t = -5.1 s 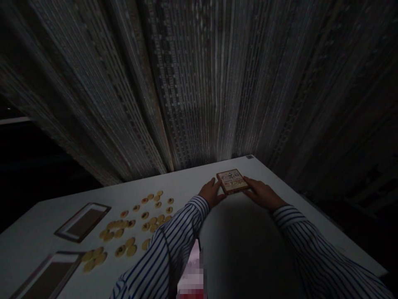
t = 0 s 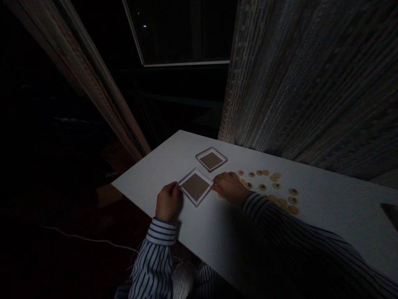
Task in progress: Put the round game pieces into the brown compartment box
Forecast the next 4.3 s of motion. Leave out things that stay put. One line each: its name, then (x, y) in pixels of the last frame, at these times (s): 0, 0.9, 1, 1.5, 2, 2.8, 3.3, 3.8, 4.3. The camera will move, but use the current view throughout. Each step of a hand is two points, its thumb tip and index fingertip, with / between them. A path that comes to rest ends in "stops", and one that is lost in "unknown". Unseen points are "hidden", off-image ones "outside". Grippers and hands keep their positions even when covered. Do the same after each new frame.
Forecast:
open box tray with white rim and brown bottom: (196, 186) (205, 181) (208, 180) (223, 180) (243, 180) (277, 186) (299, 191) (316, 199) (328, 203)
left hand: (178, 185)/(178, 183) (185, 180)/(185, 180) (187, 179)/(187, 179) (200, 178)/(199, 178) (219, 178)/(216, 177) (253, 186)/(247, 182) (268, 192)/(265, 187) (286, 199)/(280, 193) (295, 202)/(289, 197)
right hand: (211, 187)/(215, 186) (223, 185)/(225, 183) (226, 184)/(227, 182) (246, 187)/(243, 182) (269, 187)/(263, 179) (310, 193)/(300, 182) (340, 198)/(327, 186) (365, 208)/(350, 193) (379, 219)/(366, 200)

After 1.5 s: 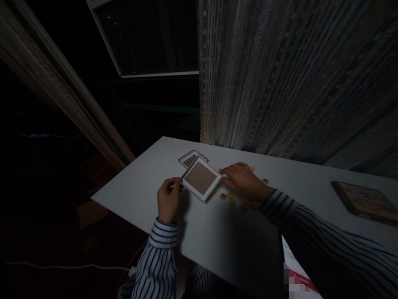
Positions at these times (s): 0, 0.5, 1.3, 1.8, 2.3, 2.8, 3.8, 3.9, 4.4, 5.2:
open box tray with white rim and brown bottom: (201, 178) (217, 175) (244, 177) (260, 179) (273, 183) (281, 185) (294, 193) (295, 193) (298, 198) (300, 204)
left hand: (179, 179)/(180, 180) (196, 176)/(195, 176) (225, 180)/(222, 177) (238, 183)/(237, 179) (252, 186)/(249, 183) (260, 188)/(256, 185) (276, 197)/(275, 194) (278, 198)/(276, 194) (284, 204)/(282, 200) (285, 210)/(284, 208)
right hand: (220, 181)/(219, 178) (238, 179)/(235, 173) (269, 179)/(263, 171) (290, 180)/(282, 172) (306, 184)/(298, 175) (317, 192)/(310, 179) (321, 218)/(314, 200) (322, 220)/(316, 200) (326, 221)/(318, 204) (326, 221)/(315, 206)

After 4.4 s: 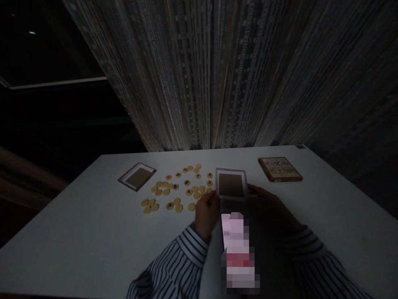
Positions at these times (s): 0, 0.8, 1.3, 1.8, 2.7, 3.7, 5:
left hand: (217, 196)/(218, 191) (220, 200)/(222, 197) (221, 201)/(222, 194) (221, 201)/(222, 195) (217, 202)/(218, 198) (212, 210)/(216, 207) (183, 189)/(186, 190)
right hand: (249, 199)/(245, 184) (248, 199)/(242, 187) (247, 201)/(240, 188) (249, 201)/(244, 187) (253, 202)/(248, 191) (248, 199)/(246, 192) (210, 170)/(207, 165)

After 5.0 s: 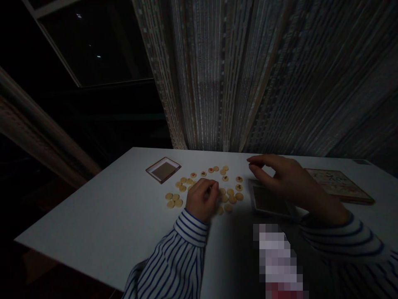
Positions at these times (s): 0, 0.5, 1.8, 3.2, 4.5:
round wooden game piece with black character: hidden hidden (220, 191) (217, 184) (219, 182)
left hand: (216, 184)/(218, 187) (212, 187)/(213, 184) (215, 196)/(218, 190) (216, 188)/(216, 178) (217, 184)/(216, 179)
right hand: (253, 166)/(247, 160) (253, 172)/(248, 167) (231, 193)/(231, 194) (225, 186)/(221, 188) (224, 182)/(218, 180)

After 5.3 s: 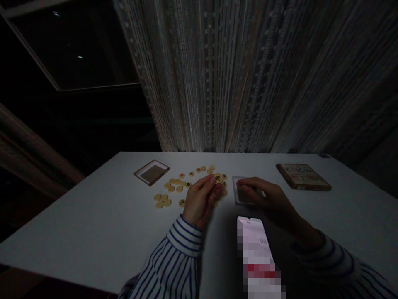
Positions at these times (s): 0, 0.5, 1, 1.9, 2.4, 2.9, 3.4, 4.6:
round wooden game piece with black character: (218, 178) (248, 187) (251, 192) (264, 190) (273, 192) hidden hidden hidden
left hand: (216, 179)/(215, 176) (247, 187)/(245, 183) (254, 194)/(254, 191) (245, 203)/(248, 199) (240, 206)/(246, 205) (243, 208)/(246, 208) stops
right hand: (243, 187)/(236, 185) (257, 193)/(250, 186) (258, 199)/(250, 191) (266, 198)/(259, 185) (273, 196)/(268, 190) (273, 207)/(266, 202) (268, 207)/(263, 208) (272, 209)/(263, 210)

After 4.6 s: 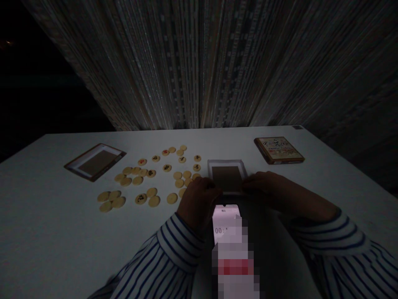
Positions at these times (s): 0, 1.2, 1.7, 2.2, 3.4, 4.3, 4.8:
left hand: (218, 195)/(222, 194) (219, 195)/(221, 194) (219, 197)/(221, 191) (218, 196)/(221, 193) (218, 196)/(222, 194) (155, 183)/(158, 178) (173, 202)/(175, 193)
right hand: (249, 192)/(239, 193) (252, 197)/(237, 192) (253, 195)/(239, 192) (253, 194)/(239, 193) (255, 194)/(242, 193) (225, 180)/(218, 175) (188, 184)/(186, 186)

